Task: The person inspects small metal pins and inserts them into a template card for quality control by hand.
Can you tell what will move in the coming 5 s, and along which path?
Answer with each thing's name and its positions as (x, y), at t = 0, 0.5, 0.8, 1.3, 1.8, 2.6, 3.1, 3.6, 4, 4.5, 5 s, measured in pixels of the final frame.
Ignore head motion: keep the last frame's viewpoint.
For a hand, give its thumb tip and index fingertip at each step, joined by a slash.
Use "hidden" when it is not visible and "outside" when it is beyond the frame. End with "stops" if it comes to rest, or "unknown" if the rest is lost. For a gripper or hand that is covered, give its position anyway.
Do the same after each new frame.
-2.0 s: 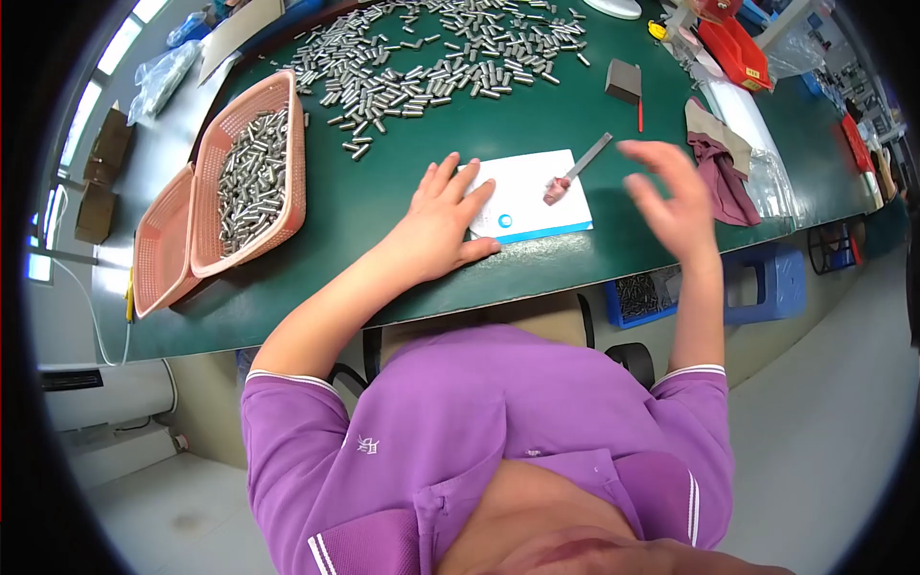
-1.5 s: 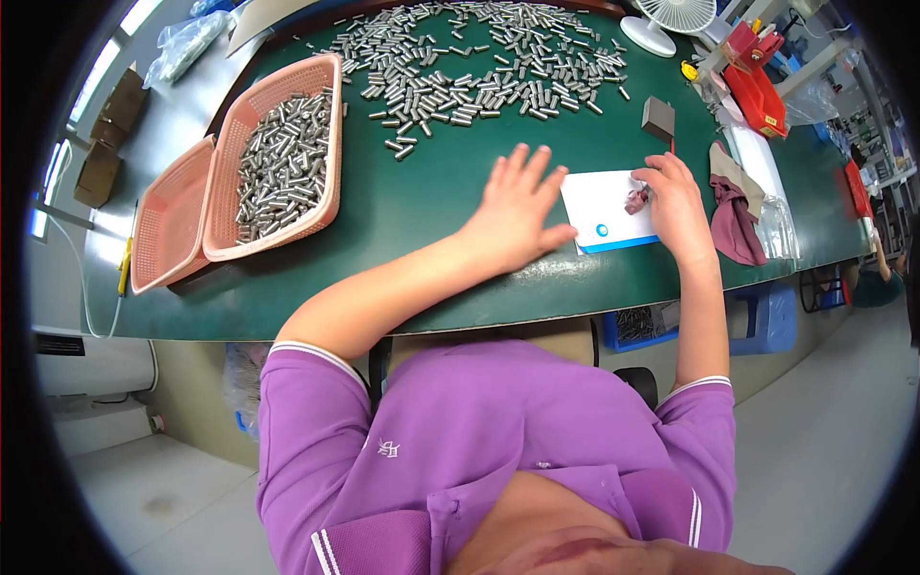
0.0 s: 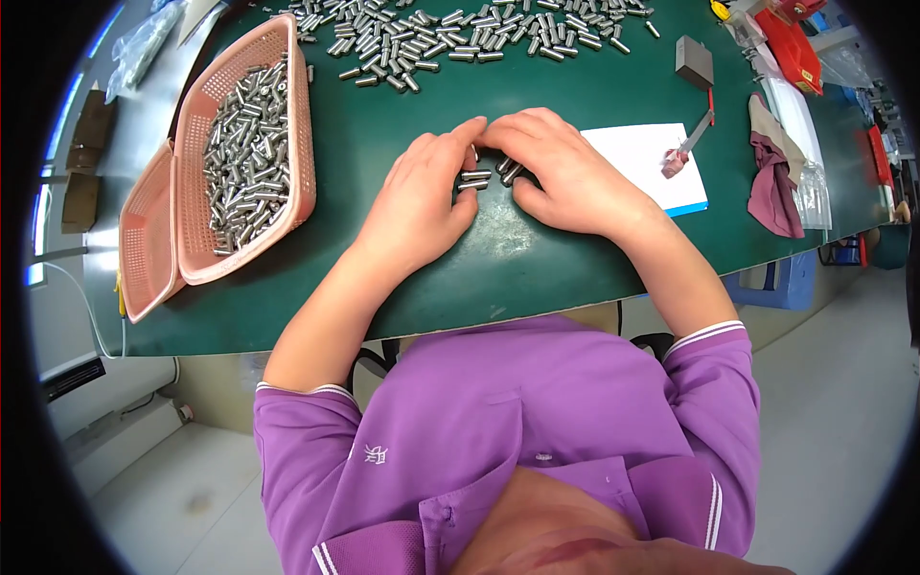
small bunch of metal pins: (489, 174) (468, 167) (486, 178) (504, 187) (480, 181) (477, 186) (482, 189) (487, 187) (488, 187) (493, 188) (500, 189)
left hand: (463, 192)/(479, 117) (439, 184)/(452, 140) (459, 191)/(471, 154) (482, 195)/(478, 168) (447, 207)/(460, 164) (464, 202)/(443, 174) (464, 215)/(466, 173) (481, 214)/(481, 171) (485, 214)/(482, 172) (470, 216)/(478, 152) (472, 215)/(484, 143)
right hand: (529, 178)/(481, 134) (521, 173)/(464, 139) (540, 168)/(481, 133) (552, 191)/(488, 155) (526, 192)/(495, 157) (519, 185)/(488, 175) (533, 187)/(470, 161) (524, 198)/(486, 140) (519, 201)/(483, 141) (508, 203)/(496, 153) (508, 211)/(512, 177)

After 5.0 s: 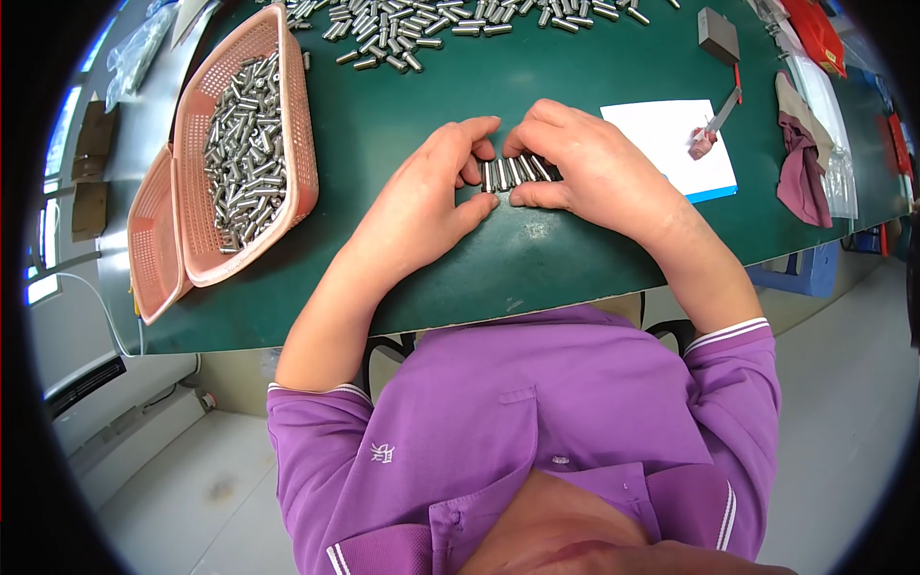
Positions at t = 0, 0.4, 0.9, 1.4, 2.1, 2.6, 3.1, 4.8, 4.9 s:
left hand: (485, 201)/(495, 124) (490, 200)/(498, 113) (463, 167)/(461, 91) (453, 165)/(440, 96) (452, 160)/(437, 96) (458, 165)/(453, 95) (463, 168)/(464, 93) (500, 160)/(483, 122) (502, 159)/(484, 121)
right hand: (524, 196)/(527, 159) (523, 198)/(526, 156) (557, 186)/(522, 135) (553, 187)/(514, 136) (547, 193)/(514, 138) (558, 186)/(525, 129) (561, 183)/(533, 131) (586, 113)/(574, 65) (605, 91)/(597, 46)

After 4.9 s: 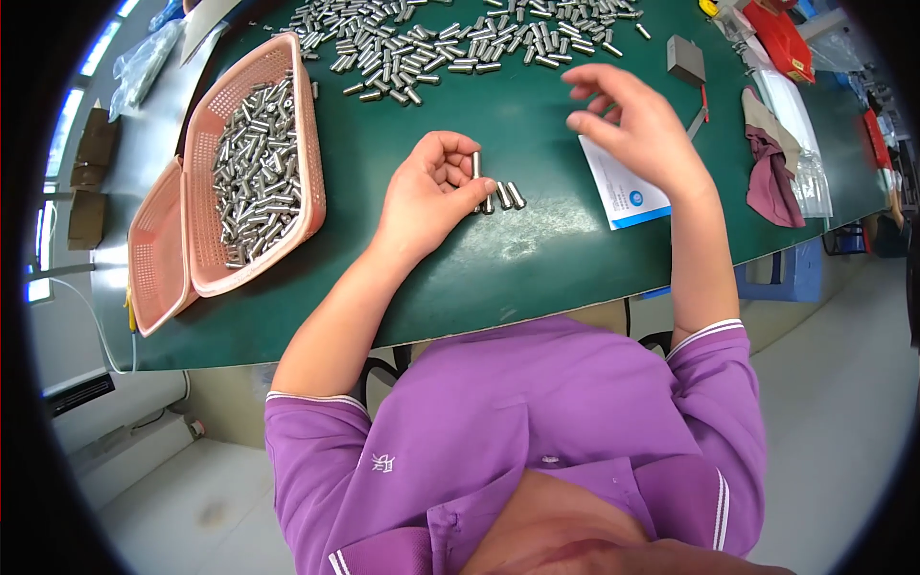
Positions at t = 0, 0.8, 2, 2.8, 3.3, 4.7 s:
gray sanding block: (686, 60) (682, 60) (511, 102) (476, 111) (481, 110) (524, 97)
small metal pin: (476, 165) (469, 149) (462, 148) (462, 154) (462, 157) (453, 144)
left hand: (491, 185)/(474, 152) (480, 166)/(468, 136) (463, 157)/(461, 140) (464, 158)/(457, 141) (460, 156)/(454, 141) (457, 150)/(452, 136)
right hand: (581, 120)/(574, 80) (684, 78)/(682, 38) (518, 141)/(504, 80) (492, 150)/(468, 91) (501, 147)/(476, 89) (528, 131)/(511, 75)

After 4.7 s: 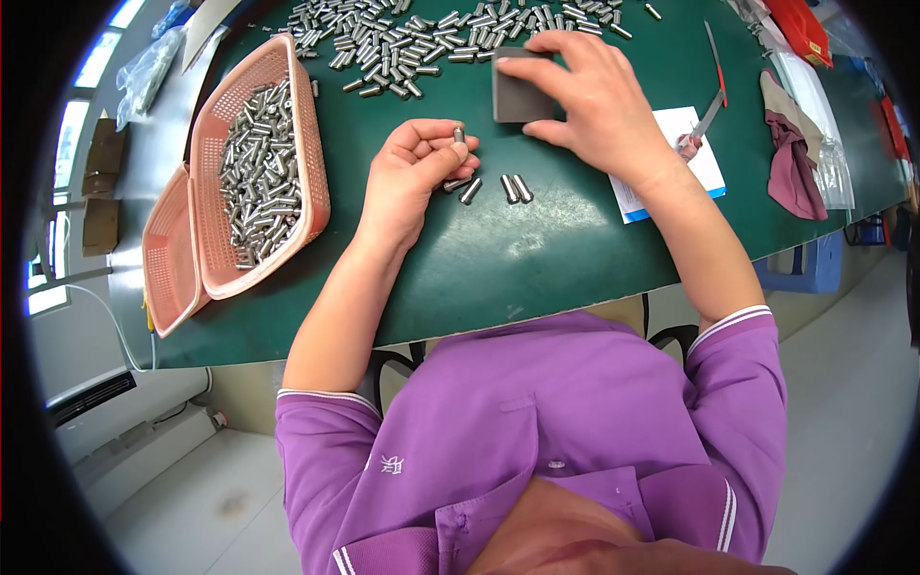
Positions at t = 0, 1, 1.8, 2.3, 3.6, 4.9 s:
gray sanding block: (526, 86) (634, 43) (634, 43) (634, 43) (634, 43) (630, 32)
small bunch of metal pins: (496, 188) (486, 187) (504, 204) (507, 206) (508, 206) (492, 207)
left hand: (462, 143)/(457, 128) (448, 184)/(457, 161) (494, 236)/(489, 190) (498, 233)/(498, 189) (493, 229)/(499, 157) (483, 181)/(483, 142)
right hand: (536, 120)/(513, 63) (512, 210)/(503, 176) (526, 221)/(528, 192) (536, 222)/(527, 183) (540, 223)/(534, 185) (625, 56)/(649, 17)

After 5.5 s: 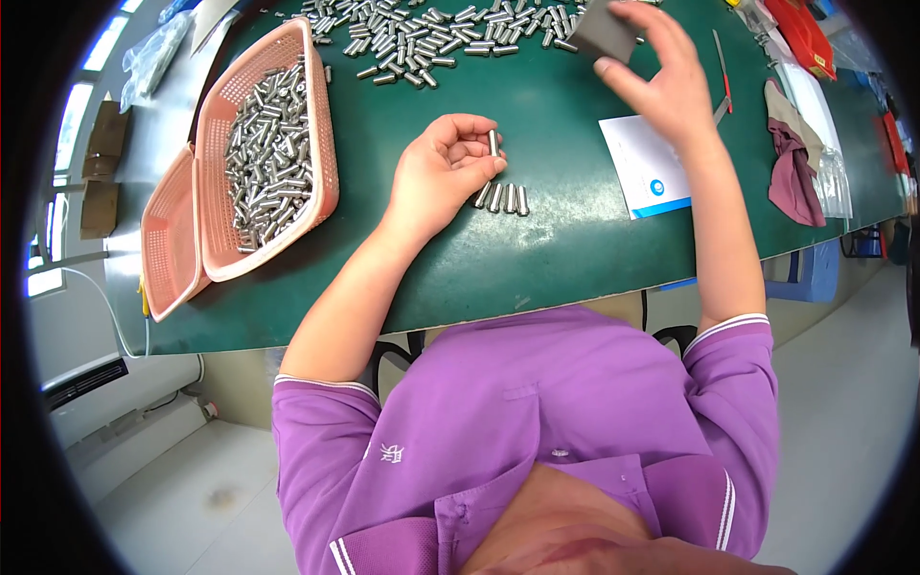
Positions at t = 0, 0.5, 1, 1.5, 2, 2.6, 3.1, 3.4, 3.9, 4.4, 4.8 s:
gray sanding block: (605, 32) (519, 98) (523, 102) (492, 106) (511, 99) (514, 96) (490, 106) (536, 81) (511, 95) (509, 97) (567, 49)
small metal pin: (493, 142) (489, 139) (490, 134) (488, 138) (486, 142) (483, 138) (482, 134) (481, 132) (485, 141) (482, 134) (479, 129)
left hand: (496, 160)/(490, 128) (496, 148)/(484, 123) (495, 147)/(483, 123) (497, 149)/(485, 127) (493, 151)/(482, 124) (490, 147)/(477, 118) (497, 148)/(485, 123) (489, 148)/(476, 119) (492, 149)/(482, 119) (490, 148)/(479, 120) (485, 145)/(476, 116)
right hand: (601, 63)/(613, 10) (538, 142)/(512, 90) (543, 133)/(513, 92) (517, 145)/(486, 102) (533, 141)/(505, 99) (539, 139)/(511, 96) (514, 144)/(484, 106) (556, 126)/(533, 84) (533, 137)/(507, 97) (533, 140)/(506, 97) (579, 91)/(567, 44)

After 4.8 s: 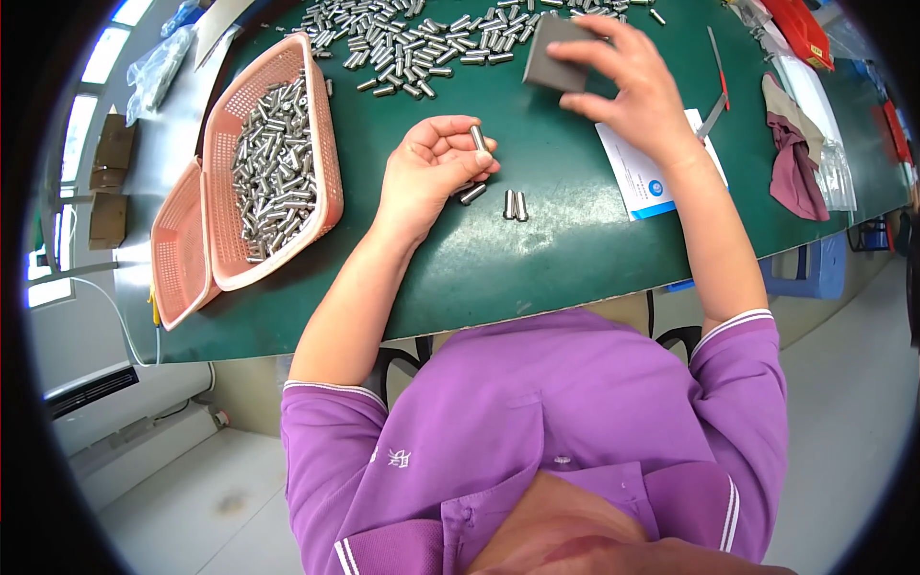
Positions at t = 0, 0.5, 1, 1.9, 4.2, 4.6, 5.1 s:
gray sanding block: (559, 55) (616, 61) stops
small bunch of metal pins: (499, 201) (495, 197) (497, 200) (511, 201) (510, 200) (519, 200) (519, 200)
small metal pin: (477, 138) (449, 155) hidden hidden hidden hidden hidden
small metal pin: hidden hidden hidden hidden (508, 200) (503, 188) (499, 173)
left hand: (483, 153)/(474, 125) (445, 171)/(450, 145) (469, 226)/(484, 185) (475, 205)/(490, 147) (504, 223)/(500, 183) (501, 211)/(496, 173) (496, 195)/(494, 160)
right hand: (574, 96)/(559, 50) (522, 240)/(506, 192) (515, 224)/(515, 202) (551, 221)/(526, 172) unknown

